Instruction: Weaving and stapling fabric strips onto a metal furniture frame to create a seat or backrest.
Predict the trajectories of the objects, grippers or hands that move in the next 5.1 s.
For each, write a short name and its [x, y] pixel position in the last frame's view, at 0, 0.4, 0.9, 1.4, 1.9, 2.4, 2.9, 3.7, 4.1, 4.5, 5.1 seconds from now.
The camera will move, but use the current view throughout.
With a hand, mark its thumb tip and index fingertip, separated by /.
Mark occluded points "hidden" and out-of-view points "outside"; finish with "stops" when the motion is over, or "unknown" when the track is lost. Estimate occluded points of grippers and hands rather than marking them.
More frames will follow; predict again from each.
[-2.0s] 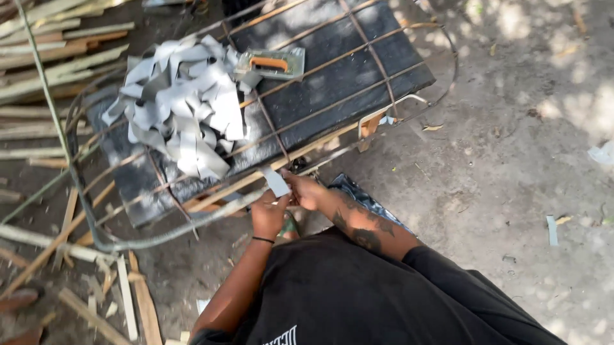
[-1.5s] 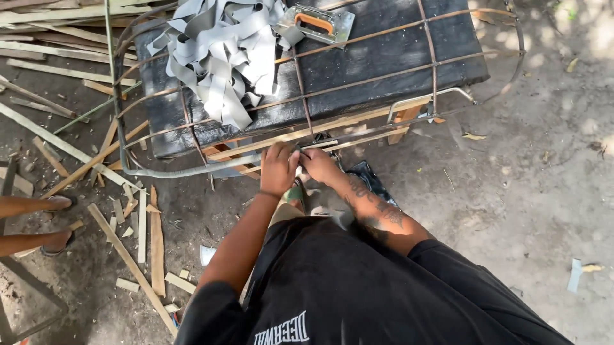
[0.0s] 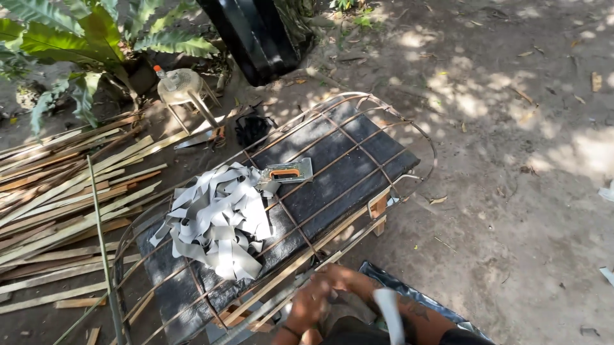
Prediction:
gray fabric strip: [384, 302] [321, 282] [319, 274] [322, 274] [325, 280] [345, 278] [312, 260] [330, 278] [338, 274] [307, 259] [334, 287]
left hand: [328, 291]/[334, 293] [311, 269]/[311, 278] [320, 264]/[322, 283] [345, 290]/[334, 304] [312, 266]/[311, 280] [323, 265]/[327, 283] [323, 268]/[317, 282] [316, 272]/[317, 270] [323, 259]/[325, 282] [312, 258]/[295, 273] [314, 261]/[310, 266]
right hand: [309, 276]/[316, 286] [322, 282]/[336, 289] [315, 279]/[320, 288] [320, 275]/[319, 281] [323, 280]/[338, 291] [325, 282]/[329, 285] [325, 253]/[310, 278] [332, 281]/[343, 291] [324, 275]/[324, 273] [331, 285]/[327, 301] [319, 276]/[330, 290]

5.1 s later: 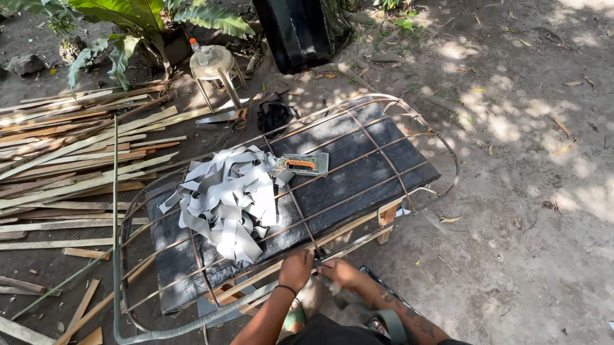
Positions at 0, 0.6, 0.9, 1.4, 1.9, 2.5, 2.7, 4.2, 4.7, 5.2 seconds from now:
gray fabric strip: [328, 281] [319, 264] [319, 260] [347, 281] [332, 273] [329, 264] [324, 259] [324, 255] [330, 266] [328, 263]
left hand: [313, 252]/[308, 256] [325, 257]/[323, 280] [319, 251]/[314, 268] [342, 282]/[332, 298] [325, 251]/[321, 267] [330, 252]/[319, 263] [331, 251]/[311, 257] [326, 262]/[323, 261] [324, 262]/[327, 257] [328, 250]/[328, 263]
right hand: [315, 267]/[324, 283] [315, 260]/[315, 261] [323, 275]/[320, 280] [318, 259]/[314, 273] [332, 271]/[339, 287] [326, 271]/[334, 282] [323, 260]/[328, 273] [326, 251]/[345, 265] [327, 268]/[338, 282] [322, 253]/[319, 254]

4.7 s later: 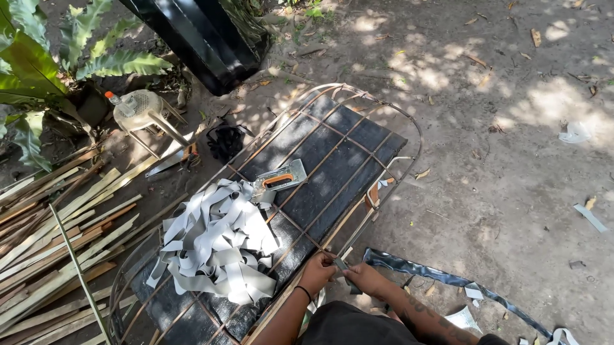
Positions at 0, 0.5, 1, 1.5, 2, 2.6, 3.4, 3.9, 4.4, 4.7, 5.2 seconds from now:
gray fabric strip: [342, 267] [339, 265] [338, 263] [348, 270] [339, 263] [342, 258] [354, 266] [346, 257] [352, 263] [350, 251] [355, 268]
left hand: [336, 266]/[336, 260] [335, 253]/[340, 265] [340, 251]/[332, 269] [344, 263]/[340, 265] [339, 250]/[346, 270] [343, 249]/[342, 266] [342, 260]/[341, 265] [342, 248]/[350, 265] [348, 250]/[348, 263] [350, 261]/[350, 261] [341, 245]/[345, 265]
right hand: [340, 270]/[357, 279] [329, 258]/[327, 260] [340, 248]/[346, 253] [350, 257]/[354, 273] [337, 263]/[346, 268] [342, 259]/[343, 261] [356, 269]/[368, 288] [337, 254]/[347, 257] [340, 248]/[349, 250] [348, 239]/[345, 259] [352, 262]/[363, 278]

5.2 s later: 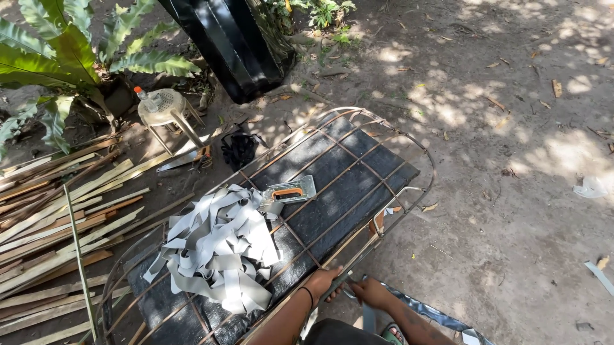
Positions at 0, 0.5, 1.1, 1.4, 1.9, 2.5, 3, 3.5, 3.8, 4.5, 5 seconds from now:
gray fabric strip: [353, 290] [346, 283] [347, 268] [357, 274] [361, 284] [358, 287] [344, 274] [359, 292] [349, 296] [367, 290] [350, 286]
metal grid furniture frame: [277, 228] [277, 228] [277, 228] [277, 228] [277, 228] [277, 228] [277, 228] [277, 228] [277, 228] [292, 238] [291, 240]
left hand: [342, 265]/[343, 286] [343, 269]/[349, 277] [352, 284]/[349, 285] [350, 284]/[351, 280] [346, 285]/[339, 283] [362, 274]/[350, 268] [369, 296]/[359, 273] [347, 285]/[347, 265] [346, 284]/[345, 270] [348, 281]/[350, 267] [341, 261]/[340, 251]
right hand: [350, 284]/[359, 302] [344, 274]/[350, 277] [349, 257]/[347, 264] [361, 253]/[356, 279] [365, 292]/[378, 307] [347, 277]/[344, 268] [358, 262]/[355, 287] [349, 280]/[353, 286] [346, 280]/[354, 294] [364, 277]/[363, 291] [351, 282]/[362, 286]

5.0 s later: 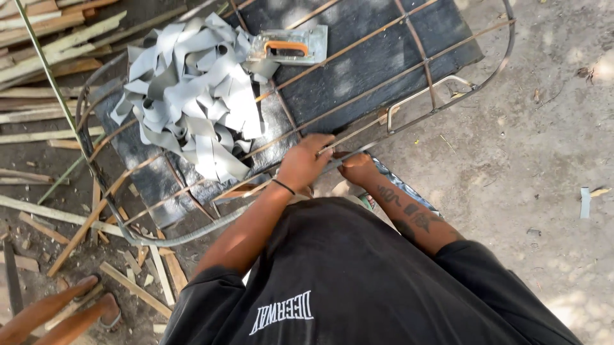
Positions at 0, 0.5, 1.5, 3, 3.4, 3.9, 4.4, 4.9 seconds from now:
gray fabric strip: [338, 163] [350, 152] [339, 165] [351, 147] hidden hidden hidden hidden
staple gun with orange handle: [291, 46] [298, 38] [347, 193] [361, 189] [329, 116] [330, 114] [330, 114] hidden
metal grid furniture frame: [283, 103] [280, 91] [284, 100] [286, 124] stops
left hand: [330, 149]/[332, 136] [294, 34]/[296, 26] [362, 199]/[356, 196] [374, 187]/[364, 189] [345, 112]/[336, 98] [324, 257]/[321, 257] [250, 303]/[256, 301] [180, 303]/[188, 300]
right hand: [338, 162]/[348, 168] [336, 162]/[335, 155] [334, 168]/[347, 166] [375, 152]/[372, 147] [437, 203]/[418, 198] outside unknown

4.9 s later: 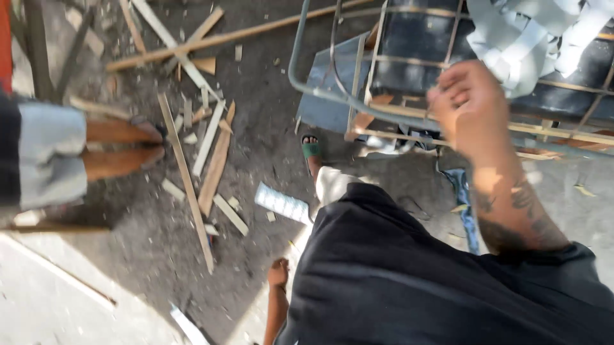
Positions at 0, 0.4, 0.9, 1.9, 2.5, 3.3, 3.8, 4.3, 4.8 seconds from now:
gray fabric strip: hidden hidden [424, 77] [365, 4] [265, 8] [250, 104] [285, 88] [282, 84] [281, 92]
left hand: [287, 256]/[290, 257] [153, 240]/[162, 223] [203, 207]/[207, 201] [237, 47]/[243, 47] [274, 7]/[281, 23] [268, 79]/[286, 80] [286, 78]/[288, 79] [279, 77]/[291, 87] [272, 79]/[289, 88]
right hand: [436, 97]/[443, 84] [440, 83]/[456, 68] [411, 83]/[434, 66] [355, 3]/[365, 4] outside [252, 115]/[253, 110] [274, 74]/[274, 76] [291, 81]/[280, 86] [277, 94]/[269, 97]

